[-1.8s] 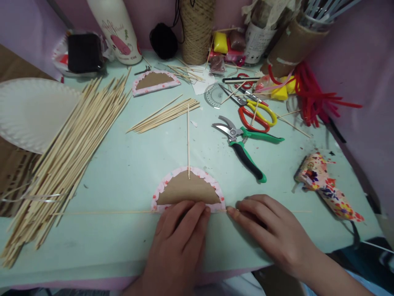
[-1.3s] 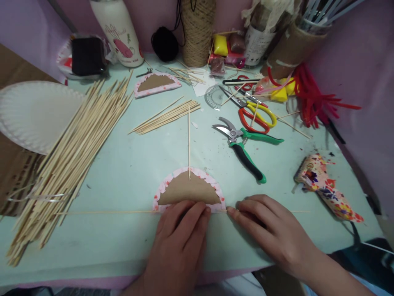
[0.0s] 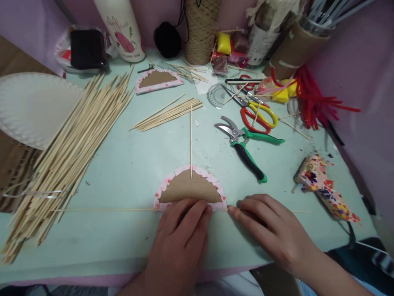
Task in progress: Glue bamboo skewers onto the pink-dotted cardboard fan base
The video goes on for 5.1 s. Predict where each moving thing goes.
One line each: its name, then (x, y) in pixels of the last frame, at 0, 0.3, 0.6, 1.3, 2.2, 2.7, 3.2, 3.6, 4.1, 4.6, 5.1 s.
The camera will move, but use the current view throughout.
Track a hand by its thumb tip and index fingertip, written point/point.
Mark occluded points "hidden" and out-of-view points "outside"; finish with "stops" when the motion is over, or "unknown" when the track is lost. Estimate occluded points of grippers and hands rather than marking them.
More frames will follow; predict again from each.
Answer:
long bamboo skewer: (267, 210) (267, 211) (267, 211) (266, 211) (266, 211) (265, 211) (266, 212) (265, 212) (266, 211) (262, 211) (259, 210)
left hand: (203, 224)/(211, 207) (203, 224)/(212, 208) (203, 224)/(212, 207) (203, 223)/(212, 208) (202, 224)/(211, 208) (203, 223)/(212, 208) (202, 224)/(211, 209) (202, 224)/(211, 209) (202, 226)/(211, 209) (202, 223)/(212, 210) (202, 224)/(215, 215)
right hand: (249, 222)/(229, 209) (249, 222)/(229, 208) (248, 222)/(228, 208) (248, 223)/(228, 209) (247, 221)/(228, 209) (247, 221)/(228, 208) (247, 222)/(228, 209) (248, 223)/(228, 209) (251, 221)/(231, 204) (252, 215)/(250, 202) (252, 210)/(250, 210)

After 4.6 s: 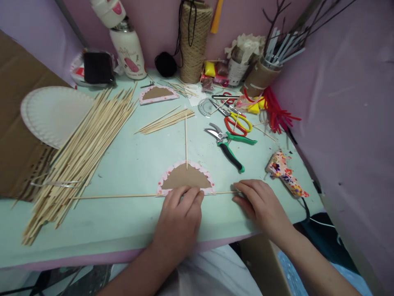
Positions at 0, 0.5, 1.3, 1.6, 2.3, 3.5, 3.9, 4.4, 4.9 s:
left hand: (197, 203)/(204, 193) (197, 203)/(206, 195) (197, 204)/(207, 195) (197, 203)/(207, 195) (197, 203)/(207, 196) (198, 203)/(207, 195) (198, 204)/(206, 196) (197, 206)/(205, 196) (190, 231)/(203, 218)
right hand: (235, 196)/(233, 186) (235, 192)/(233, 193) (235, 191)/(236, 196) (235, 191)/(236, 196) (237, 191)/(236, 196) (237, 191)/(235, 196) (235, 192)/(235, 196) (235, 193)/(236, 197) (232, 199)/(233, 190)

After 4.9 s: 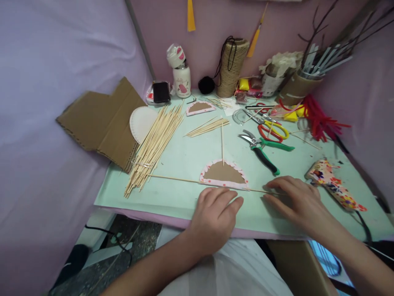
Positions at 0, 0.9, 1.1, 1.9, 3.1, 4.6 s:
left hand: (229, 206)/(240, 198) (188, 180)/(192, 181) (188, 180)/(192, 181) (188, 181)/(193, 178) (236, 183)/(242, 181) (235, 182)/(241, 181)
right hand: (266, 193)/(267, 188) (264, 191)/(255, 189) (266, 191)/(253, 191) stops

